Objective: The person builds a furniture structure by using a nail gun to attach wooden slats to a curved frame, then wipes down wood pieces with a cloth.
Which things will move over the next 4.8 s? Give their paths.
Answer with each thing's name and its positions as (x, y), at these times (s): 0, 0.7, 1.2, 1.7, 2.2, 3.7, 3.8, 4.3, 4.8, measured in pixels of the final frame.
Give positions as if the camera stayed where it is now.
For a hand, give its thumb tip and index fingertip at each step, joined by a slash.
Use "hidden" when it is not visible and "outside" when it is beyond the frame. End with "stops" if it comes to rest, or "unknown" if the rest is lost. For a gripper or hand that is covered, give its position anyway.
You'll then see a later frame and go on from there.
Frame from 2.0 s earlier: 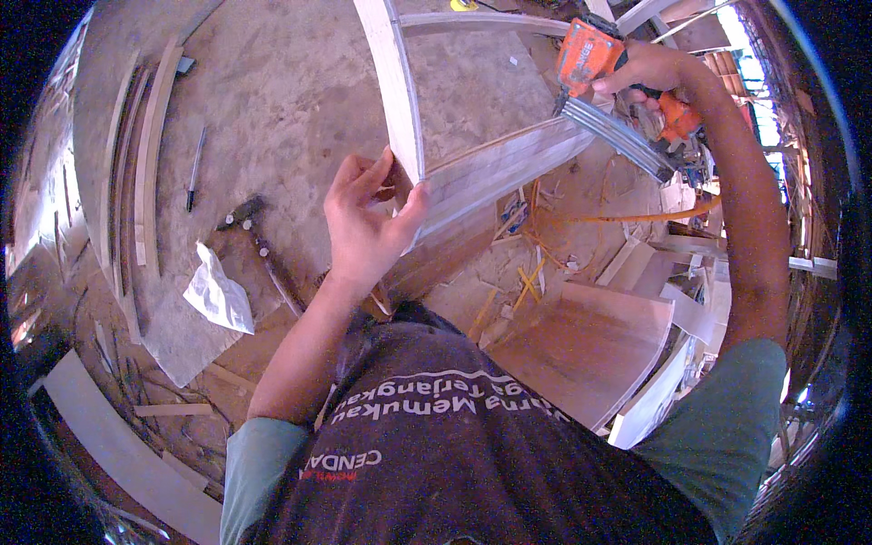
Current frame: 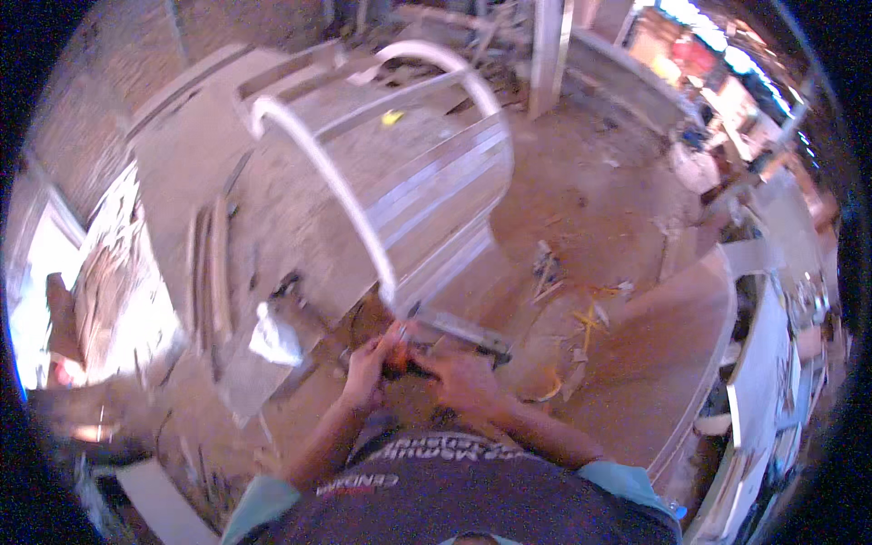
orange nail gun: (425, 349) (347, 271) (343, 263) (345, 264) (347, 265) (314, 277) (322, 274) (320, 249) (317, 263)
left hand: (396, 337)/(404, 337) (330, 255)/(342, 256) (332, 247)/(344, 247) (335, 247)/(346, 246) (336, 247)/(346, 246) (285, 278)/(289, 274) (258, 290)/(260, 289) (202, 300)/(199, 299) (210, 287)/(208, 290)
right hand: (428, 384)/(413, 347) (343, 304)/(365, 266) (342, 294)/(365, 259) (346, 294)/(369, 257) (346, 295)/(368, 258) (327, 303)/(342, 281) (326, 296)/(340, 276) (322, 269)/(333, 258) (287, 332)/(300, 318)

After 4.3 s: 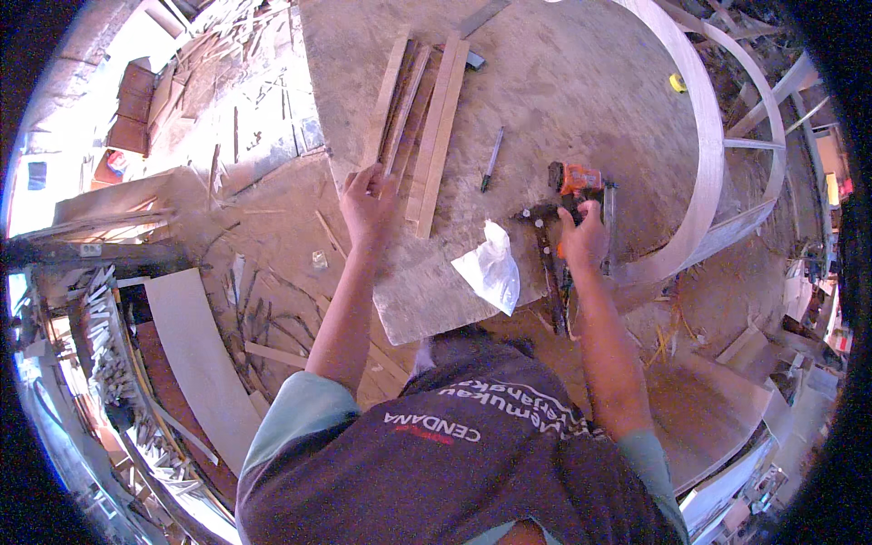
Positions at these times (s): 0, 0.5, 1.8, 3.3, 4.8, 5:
orange nail gun: (579, 191) (580, 211) stops
white cloth-like bag: (490, 271) (491, 268) (666, 413) (669, 467) (673, 492) (672, 491)
thin wooden slat: (383, 109) (381, 108) (551, 356) (560, 366) (589, 402) (588, 401)
left hand: (387, 176)/(376, 168) (391, 149)/(382, 148) (521, 366)/(513, 369) (568, 367)/(571, 350) (595, 403)/(609, 383) (596, 404)/(610, 384)
right hand: (563, 209)/(583, 207) (498, 268)/(516, 254) (635, 359)/(624, 333) (673, 402)/(656, 384) (664, 424)/(660, 405) (663, 424)/(659, 404)

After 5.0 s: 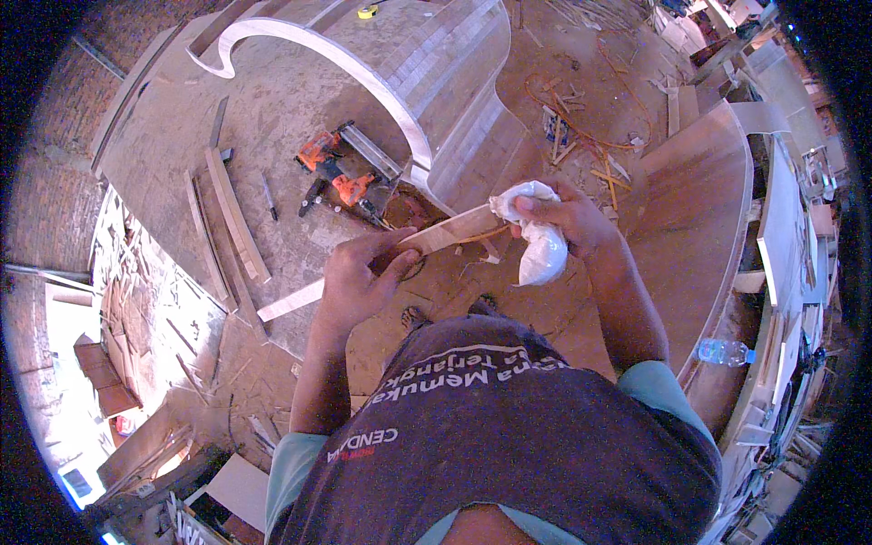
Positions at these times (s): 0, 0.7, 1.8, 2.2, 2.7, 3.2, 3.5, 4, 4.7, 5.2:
white cloth-like bag: (537, 236) (545, 241) (422, 173) (425, 183) (413, 209) (411, 232) (410, 245) (411, 260) (418, 281) (431, 286)
thin wooden slat: (381, 262) (388, 251) (354, 255) (358, 253) (356, 238) (351, 212) (348, 195) (330, 173) (299, 169) (286, 180)
left hand: (413, 259)/(410, 234) (410, 242)/(407, 220) (350, 227)/(352, 198) (354, 224)/(355, 193) (349, 208)/(354, 179) (338, 175)/(348, 151) (326, 154)/(338, 130) (303, 121)/(316, 103) (238, 95)/(257, 88) (191, 112)/(209, 106)
right hand: (518, 207)/(510, 200) (523, 213)/(519, 205) (407, 128)/(400, 126) (403, 142)/(401, 136) (388, 179)/(386, 177) (380, 208)/(378, 201) (378, 224)/(376, 217) (375, 247)/(380, 237) (384, 283)/(383, 265) (404, 291)/(401, 278)

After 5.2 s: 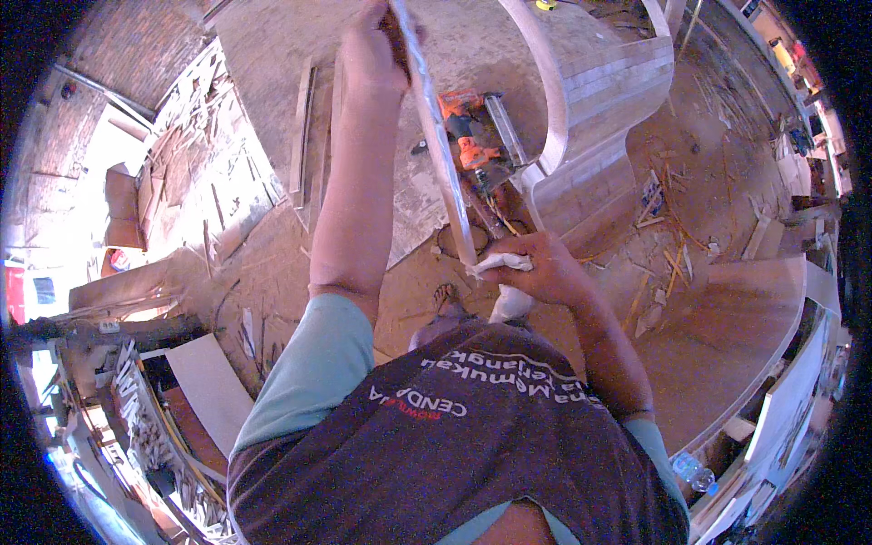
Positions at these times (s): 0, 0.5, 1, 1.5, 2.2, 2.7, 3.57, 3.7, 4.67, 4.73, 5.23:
orange nail gun: (466, 134) (466, 134) (466, 134) (466, 134) (445, 104) (481, 116) (792, 282) (787, 279) (747, 158) (749, 156) (746, 97)
white cloth-like bag: (508, 283) (517, 242) (498, 237) (438, 225) (383, 199) stops
thin wooden slat: (431, 116) (369, 124) (366, 135) (254, 176) (223, 273) (242, 246) (458, 200) (481, 179) (652, 223) (651, 218) (673, 104)
left hand: (368, 1)/(389, 6) (282, 77)/(293, 69) (282, 95)/(294, 82) (179, 178)/(187, 172) (193, 221)/(198, 214) (227, 190)/(233, 183) (436, 177)/(439, 173) (477, 164)/(478, 170) (656, 198)/(643, 194) (655, 194)/(642, 189) (672, 85)/(664, 68)
right hand: (492, 277)/(493, 263) (510, 224)/(509, 210) (487, 224)/(489, 209) (417, 195)/(438, 184) (465, 150)/(472, 135) (502, 168)/(513, 147) (781, 305)/(788, 300) (776, 306)/(783, 304) (742, 178)/(744, 168) (744, 175)/(747, 164) (741, 114)/(739, 108)

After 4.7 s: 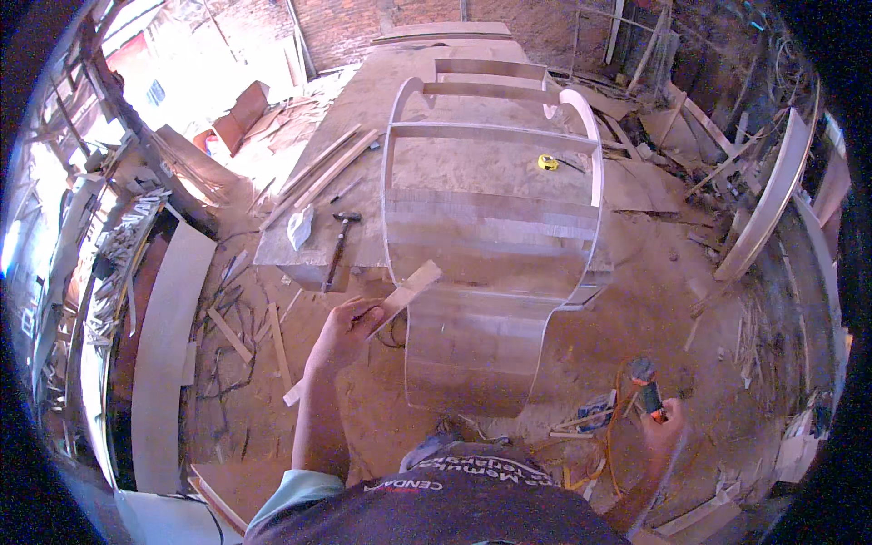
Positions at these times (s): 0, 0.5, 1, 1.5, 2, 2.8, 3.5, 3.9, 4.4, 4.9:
orange nail gun: (649, 390) (686, 312) (619, 230) (565, 213) (569, 200) stops
thin wooden slat: (365, 327) (411, 232) (500, 188) (511, 181) (509, 189) (498, 198) (499, 206) (510, 200) stops
left hand: (380, 311)/(384, 306) (441, 221)/(451, 205) (516, 188)/(522, 179) (538, 191)/(538, 183) (547, 196)/(545, 191) (559, 206)/(555, 201) (557, 214)/(545, 207) (571, 213)/(560, 206) stops
right hand: (647, 416)/(662, 406) (679, 334)/(687, 329) (623, 253)/(629, 241) (570, 236)/(572, 224) (598, 209)/(594, 212) (602, 216)/(602, 215) (598, 215)/(601, 216) (590, 216)/(591, 215) (585, 217)/(587, 214) (603, 213)/(591, 199)

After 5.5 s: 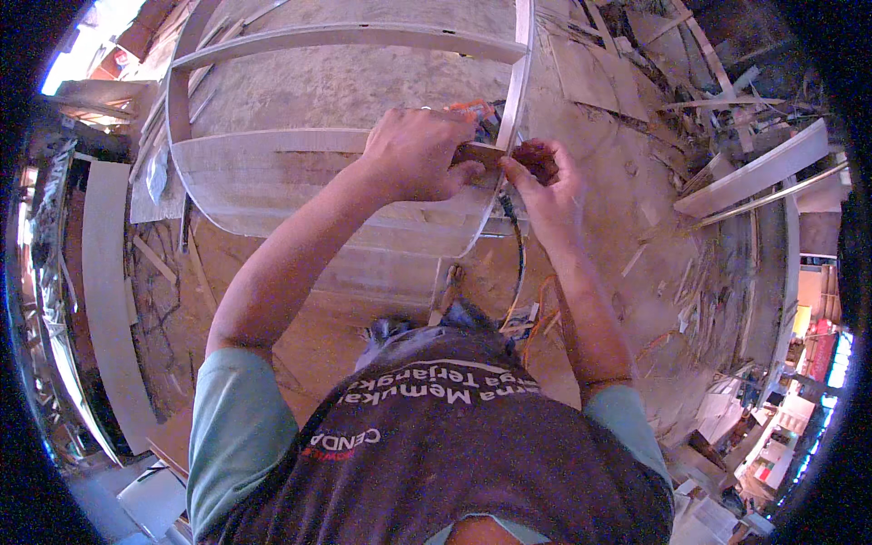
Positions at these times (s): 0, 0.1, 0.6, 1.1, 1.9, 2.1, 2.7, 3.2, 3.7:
orange nail gun: (477, 117) (477, 117) (477, 117) (477, 117) (477, 117) (477, 117) (477, 117) (477, 117) (507, 129)
left hand: (470, 170)/(451, 152) (470, 169)/(453, 150) (460, 162)/(455, 147) (455, 163)/(449, 141) (455, 165)/(454, 145) (450, 163)/(450, 145) (456, 158)/(457, 141) (446, 165)/(449, 148) (444, 161)/(451, 144)
right hand: (505, 160)/(520, 153) (501, 159)/(521, 149) (499, 163)/(522, 148) (491, 173)/(509, 153) (485, 191)/(505, 164) (486, 178)/(506, 158) (547, 194)/(548, 188) (504, 162)/(513, 158) (487, 152)/(506, 122)

